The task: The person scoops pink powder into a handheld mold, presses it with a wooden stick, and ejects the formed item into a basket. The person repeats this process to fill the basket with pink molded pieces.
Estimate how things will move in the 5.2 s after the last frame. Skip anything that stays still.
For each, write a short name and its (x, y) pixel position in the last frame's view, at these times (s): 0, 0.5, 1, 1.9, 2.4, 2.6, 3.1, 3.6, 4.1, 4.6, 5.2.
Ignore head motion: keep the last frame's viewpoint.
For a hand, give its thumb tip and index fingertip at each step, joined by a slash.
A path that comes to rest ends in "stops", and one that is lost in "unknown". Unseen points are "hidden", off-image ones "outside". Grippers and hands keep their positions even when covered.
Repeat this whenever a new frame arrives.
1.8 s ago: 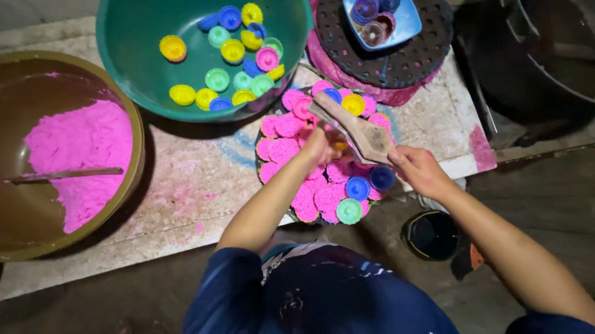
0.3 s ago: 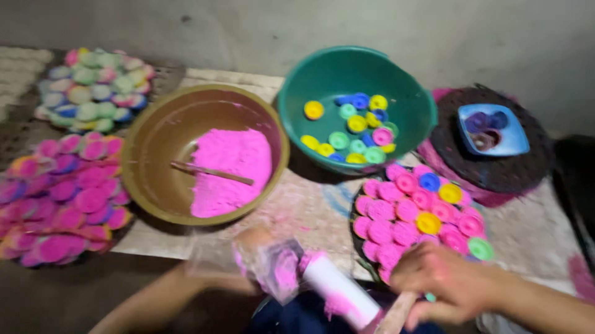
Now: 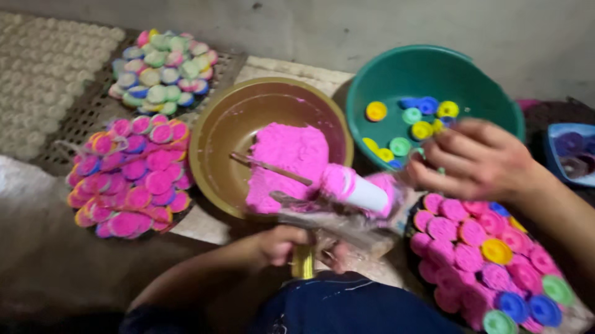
wooden press base with brass cylinder: (321, 232) (218, 188) (220, 186) (264, 183) (258, 181) (257, 183) (247, 178) (233, 166) (252, 156) (253, 161) (241, 171)
wooden press handle with white plunger: (386, 197) (212, 140) (212, 139) (289, 148) (280, 143) (289, 147) (271, 128) (242, 114) (239, 93) (255, 103) (279, 114)
metal spoon: (274, 169) (278, 170) (299, 172) (352, 176) (333, 176) (292, 189) (315, 164) (302, 152) (310, 162) (322, 129) (340, 145)
left hand: (304, 238)/(329, 230) (236, 172)/(222, 159) (237, 168)/(228, 155) (289, 183)/(282, 156) (281, 183)/(276, 164) (282, 184)/(277, 157) (271, 166)/(255, 137) (257, 155)/(238, 136) (266, 152)/(239, 126) (274, 164)/(236, 122) (254, 192)/(255, 153)
right hand: (415, 158)/(419, 161) (285, 171)/(280, 162) (281, 174)/(277, 172) (346, 174)/(339, 168) (344, 183)/(325, 164) (307, 182)/(304, 170) (330, 172)/(312, 159) (308, 173)/(296, 150) (310, 175)/(306, 160) (336, 150)/(323, 129) (348, 155)/(335, 144)

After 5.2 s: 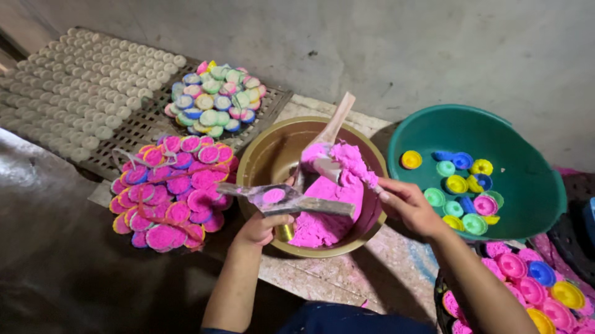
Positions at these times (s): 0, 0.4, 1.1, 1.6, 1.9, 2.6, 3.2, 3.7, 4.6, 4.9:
wooden press base with brass cylinder: (277, 199) (279, 201) (272, 202) (270, 212) (357, 238) (594, 304) outside outside outside outside
wooden press handle with white plunger: (321, 148) (309, 154) (313, 165) (294, 157) (437, 201) outside outside outside outside outside
metal spoon: (370, 184) (365, 183) (358, 186) (333, 186) (320, 186) stops
round steamer tray of colorful mold cups: (521, 295) (521, 295) (521, 295) (521, 295) (521, 295) (521, 295) (521, 295) (521, 295) (521, 295) outside
left hand: (288, 221)/(292, 183) (293, 215)/(299, 197) (280, 220)/(286, 211) (291, 226)/(298, 216) (369, 261)/(380, 240) outside outside/(468, 321) outside/(446, 330) outside outside
right hand: (386, 196)/(373, 183) (375, 199)/(372, 183) (379, 193)/(361, 188) (347, 191)/(341, 166) (461, 205)/(454, 144) outside outside outside (546, 237)/(545, 235) (593, 258)/outside

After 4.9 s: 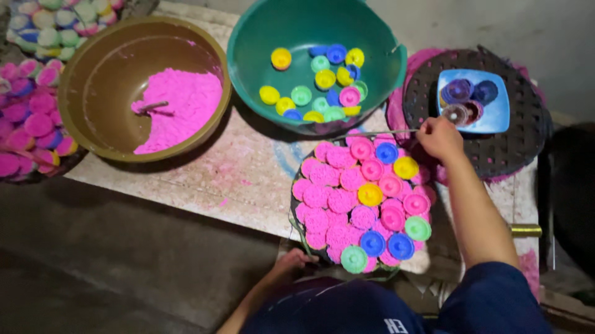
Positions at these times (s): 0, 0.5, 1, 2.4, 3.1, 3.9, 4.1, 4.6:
wooden press base with brass cylinder: (521, 229) (521, 229) (521, 229) (521, 229) (490, 210) (319, 173) (315, 173) (306, 171)
wooden press handle with white plunger: (472, 225) (472, 225) (472, 225) (472, 225) (521, 230) (333, 159) (329, 159) (320, 160)
round steamer tray of colorful mold cups: (361, 202) (361, 201) (367, 203) (363, 190) (356, 174) stops
left hand: (311, 253)/(313, 254) (290, 268)/(297, 245) (270, 185)/(284, 181) (308, 196)/(300, 166) (310, 166)/(307, 139) (274, 124)/(282, 125) (278, 129)/(283, 130) (268, 123)/(275, 128)
right hand: (416, 131)/(422, 130) (404, 131)/(405, 130) (444, 150)/(446, 150) (472, 257)/(518, 250) (491, 260)/(478, 230) (356, 169)/(371, 197) (348, 170)/(363, 192) (337, 170)/(350, 189)

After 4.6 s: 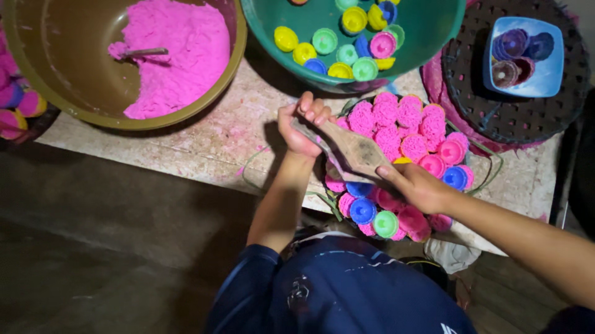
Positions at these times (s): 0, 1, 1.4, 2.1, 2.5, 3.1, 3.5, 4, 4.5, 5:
wooden press base with brass cylinder: (342, 167) (348, 148) (354, 142) (405, 151) (410, 155) (366, 183) (356, 181) (353, 179) (364, 167) (394, 150)
wooden press handle with white plunger: (361, 154) (365, 135) (373, 134) (435, 155) (439, 159) (382, 169) (371, 168) (366, 167) (378, 154) (411, 145)
left hand: (293, 104)/(303, 111) (297, 84)/(310, 92) (328, 137)/(337, 132) (320, 180)/(329, 173) (328, 175)/(327, 170) (329, 114)/(340, 113) (315, 115)/(318, 132) (315, 113)/(316, 129) (326, 117)/(337, 119) (337, 187)/(345, 160)
right hand: (382, 169)/(388, 183) (386, 156)/(389, 165) (396, 157)/(391, 165) (441, 189)/(406, 188) (443, 196)/(410, 189) (413, 178)/(405, 205) (395, 178)/(400, 195) (389, 179)/(393, 189) (399, 171)/(406, 182) (427, 171)/(414, 176)

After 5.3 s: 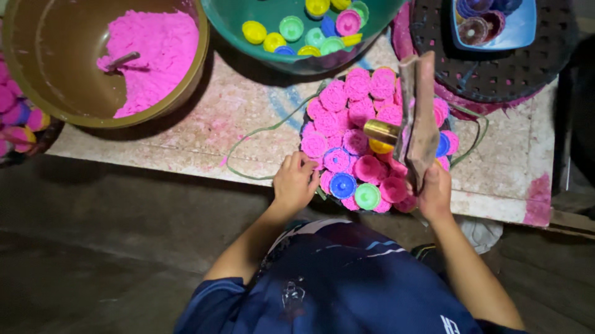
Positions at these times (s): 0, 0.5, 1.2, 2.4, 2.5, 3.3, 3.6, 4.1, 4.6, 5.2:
wooden press base with brass cylinder: (402, 137) (409, 148) (421, 153) outside (75, 333) outside outside outside outside outside
wooden press handle with white plunger: (424, 137) (430, 150) (442, 155) outside outside outside outside outside outside outside
metal spoon: (123, 60) (123, 60) (123, 60) (123, 60) (123, 60) (104, 82) (116, 82) (148, 125) (76, 75) (12, 130)
left hand: (317, 172)/(317, 165) (321, 169)/(324, 162) (325, 167)/(322, 163) (130, 322)/(139, 305) (68, 328)/(84, 302) outside outside outside outside outside
right hand: (436, 167)/(411, 167) (441, 180)/(412, 180) (449, 186)/(418, 178) outside/(173, 320) outside/(129, 330) (29, 105)/(20, 91) (37, 96)/(49, 89) (65, 146)/(64, 142) outside outside

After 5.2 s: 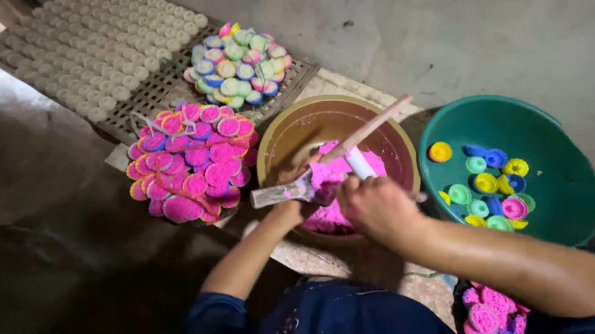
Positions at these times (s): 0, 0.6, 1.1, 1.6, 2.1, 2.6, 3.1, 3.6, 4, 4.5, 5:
wooden press base with brass cylinder: (311, 186) (308, 180) (295, 167) (302, 157) (259, 140) (377, 224) (485, 269) (567, 296) (537, 281) (536, 275) (543, 277)
wooden press handle with white plunger: (341, 150) (343, 147) (313, 106) (302, 97) (261, 82) (508, 218) (566, 271) outside (567, 284) (567, 277) (574, 280)
metal spoon: (333, 190) (332, 186) (333, 177) (339, 182) (360, 189) (346, 169) stops
left hand: (330, 189)/(323, 157) (326, 194)/(320, 169) (313, 153)/(293, 133) (316, 149)/(277, 111) (286, 149)/(284, 143) (397, 250)/(403, 226) (499, 284)/(517, 263) (532, 204)/(579, 207) (509, 209)/(519, 214) (507, 206)/(520, 211) (515, 207)/(535, 220)
right hand: (360, 195)/(359, 185) (364, 194)/(352, 180) (347, 198)/(339, 169) (350, 189)/(348, 173) (366, 196)/(362, 179) (498, 231)/(554, 169) (573, 302)/outside outside (589, 317)/outside (585, 310)/(567, 329) outside/(572, 312)

